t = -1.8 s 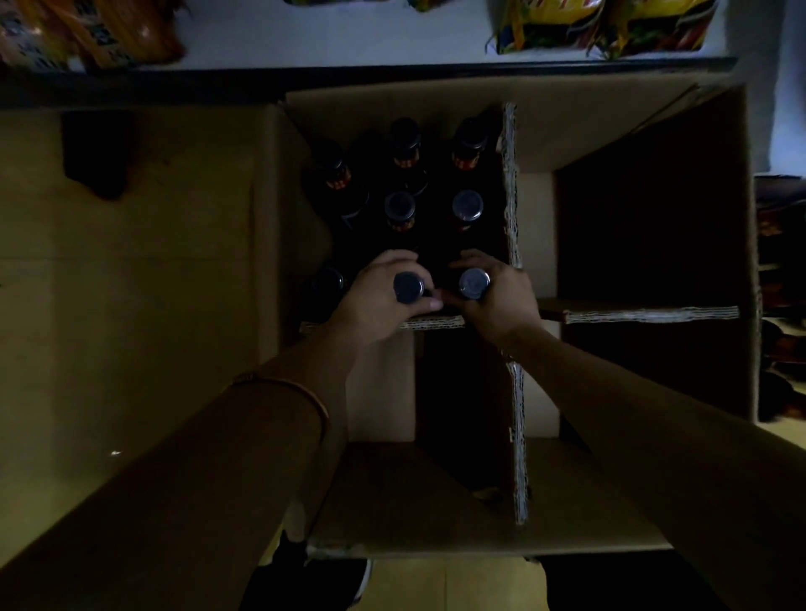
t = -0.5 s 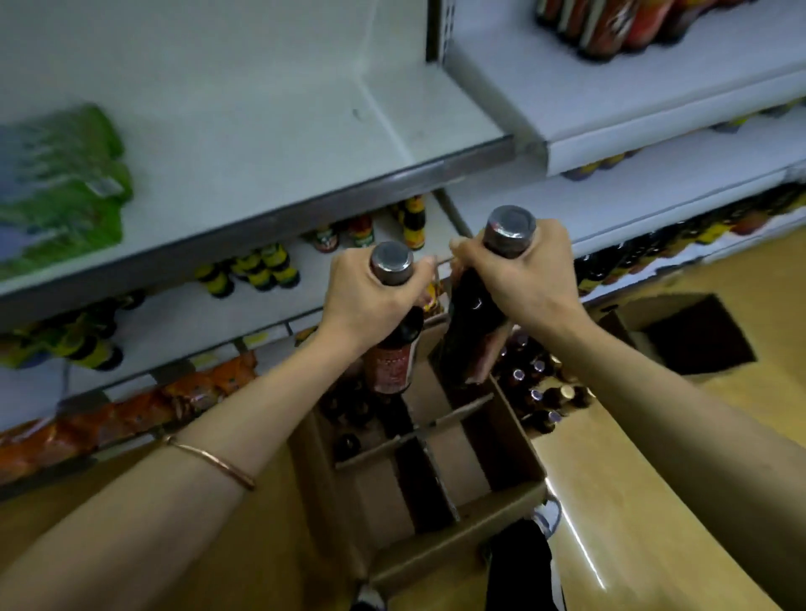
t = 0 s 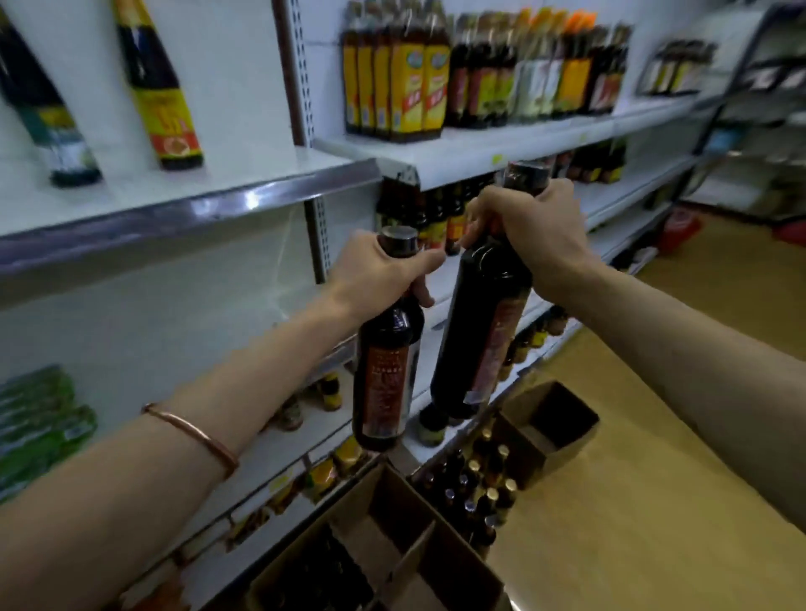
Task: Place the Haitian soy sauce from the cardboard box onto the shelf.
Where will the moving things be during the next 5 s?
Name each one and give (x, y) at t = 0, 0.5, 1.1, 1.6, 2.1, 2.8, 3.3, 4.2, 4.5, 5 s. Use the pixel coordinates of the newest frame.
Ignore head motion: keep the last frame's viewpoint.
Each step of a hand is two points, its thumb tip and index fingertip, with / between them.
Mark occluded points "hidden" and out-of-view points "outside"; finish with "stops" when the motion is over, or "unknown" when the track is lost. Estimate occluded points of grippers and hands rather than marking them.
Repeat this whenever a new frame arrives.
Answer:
dark soy sauce bottle with red and white label: (388, 353) (644, 247) (796, 187) outside outside (759, 98) (688, 69) (623, 77) (616, 76) (608, 78)
dark soy sauce bottle with red and white label: (485, 309) (772, 213) outside outside outside (799, 94) (707, 62) (619, 79) (620, 77) (625, 75)
left hand: (443, 254)/(430, 287) (746, 110)/(730, 146) outside outside outside (790, 54)/(786, 65) (705, 31)/(709, 37) (629, 38)/(626, 46) (624, 53)/(617, 47) (615, 73)/(604, 56)
right hand: (471, 202)/(470, 231) (786, 68)/(775, 109) outside outside outside (802, 51)/(801, 61) (711, 24)/(714, 31) (620, 44)/(618, 51) (620, 47)/(620, 54) (625, 53)/(622, 58)

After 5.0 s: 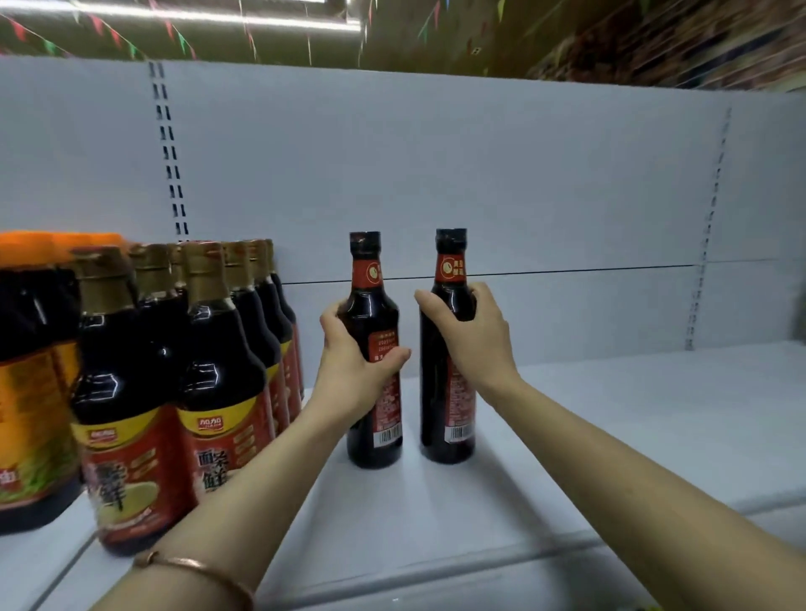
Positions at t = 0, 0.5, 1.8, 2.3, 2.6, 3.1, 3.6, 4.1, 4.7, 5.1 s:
dark soy sauce bottle with red and white label: (373, 359) (350, 338) (354, 344) (345, 341) (336, 339) (336, 329) (332, 323) stops
dark soy sauce bottle with red and white label: (448, 357) (421, 332) (417, 331) (417, 327) (407, 327) (393, 324) (387, 318) stops
dark soy sauce bottle with red and white label: hidden hidden hidden hidden hidden (352, 301) (384, 326) (366, 349) outside hidden
dark soy sauce bottle with red and white label: hidden hidden hidden hidden hidden (388, 266) (404, 297) (420, 323) hidden hidden
left hand: (405, 347)/(354, 296) (379, 320)/(326, 284) (393, 390)/(337, 343) (374, 395)/(321, 351) (375, 388)/(316, 363) (368, 376)/(318, 349) (360, 369)/(315, 347) (362, 369)/(314, 349) (373, 374)/(319, 347) (372, 383)/(347, 367)
right hand: (419, 292)/(440, 299) (396, 281)/(407, 281) (396, 337)/(417, 298) (396, 354)/(418, 323) (396, 361)/(412, 327) (382, 362)/(397, 331) (377, 358)/(387, 330) (375, 361)/(389, 320) (382, 359)/(395, 335) (396, 368)/(403, 345)

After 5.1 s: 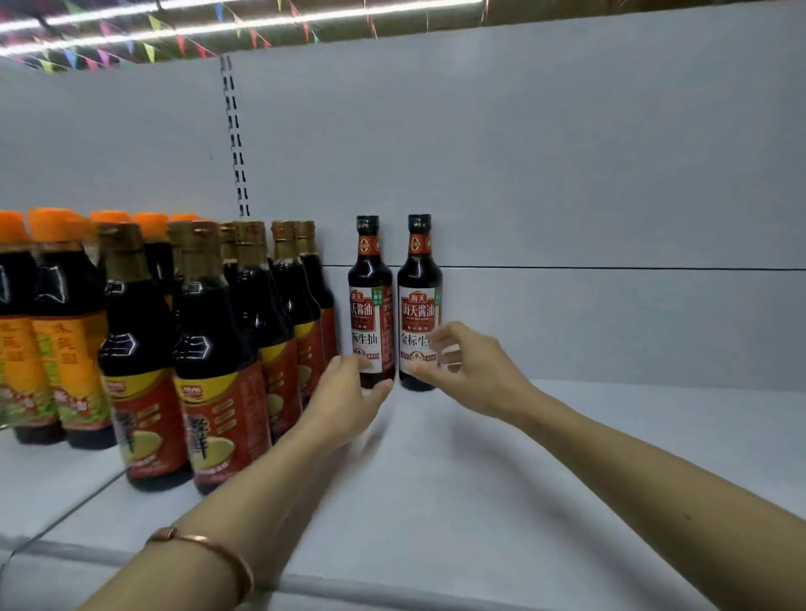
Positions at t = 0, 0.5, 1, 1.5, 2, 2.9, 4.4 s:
left hand: (388, 374)/(370, 354) (48, 587)/(58, 567) unknown
right hand: (404, 363)/(424, 339) outside unknown

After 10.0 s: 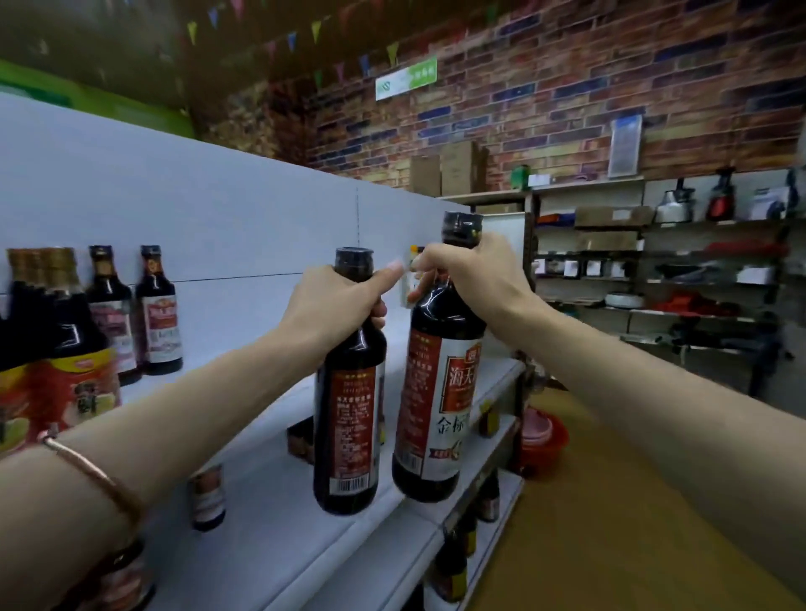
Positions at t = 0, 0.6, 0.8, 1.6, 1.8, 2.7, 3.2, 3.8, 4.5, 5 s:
dark soy sauce bottle with red and white label: (350, 393) (254, 309) (228, 309) (170, 329) (159, 329) (145, 327) (147, 323) (138, 325) (127, 330) (133, 326)
dark soy sauce bottle with red and white label: (441, 372) (310, 295) (281, 297) (216, 318) (204, 317) (190, 319) (194, 316) (185, 319) stops
left hand: (401, 258)/(383, 293) (279, 224)/(270, 243) (245, 227)/(237, 250) (170, 275)/(150, 266) (160, 274)/(127, 267) (157, 319)/(121, 287) (153, 321)/(97, 283) (159, 333)/(106, 299) (144, 340)/(91, 318) (145, 343)/(85, 326)
right hand: (418, 263)/(424, 282) (287, 239)/(290, 246) (257, 248)/(262, 254) (177, 265)/(185, 281) (180, 279)/(177, 284) (177, 286)/(179, 288) (176, 288)/(182, 283) (166, 304)/(181, 288) (164, 303)/(182, 288) (168, 301)/(191, 300)

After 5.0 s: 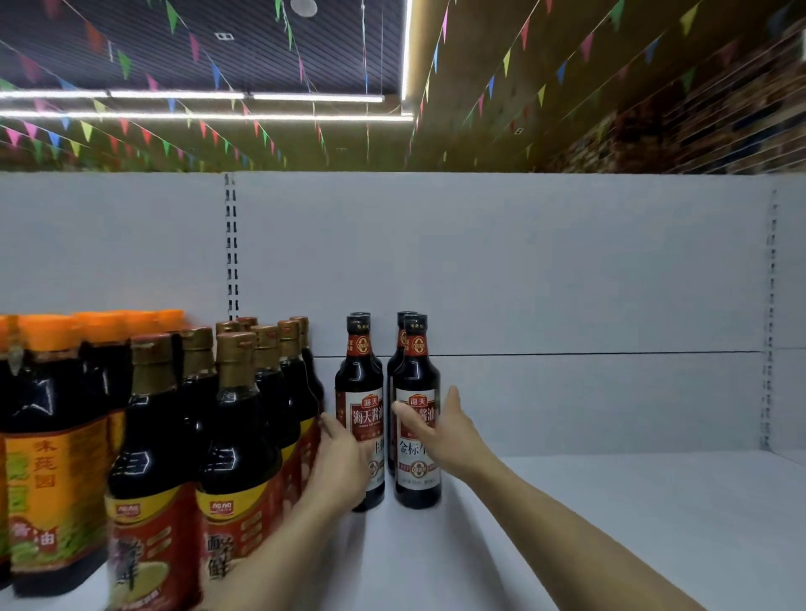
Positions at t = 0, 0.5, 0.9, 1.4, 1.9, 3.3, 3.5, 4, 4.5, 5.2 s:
left hand: (365, 445)/(319, 408) (374, 569)/(377, 522) outside unknown
right hand: (387, 398)/(438, 387) (364, 502)/(361, 510) outside unknown

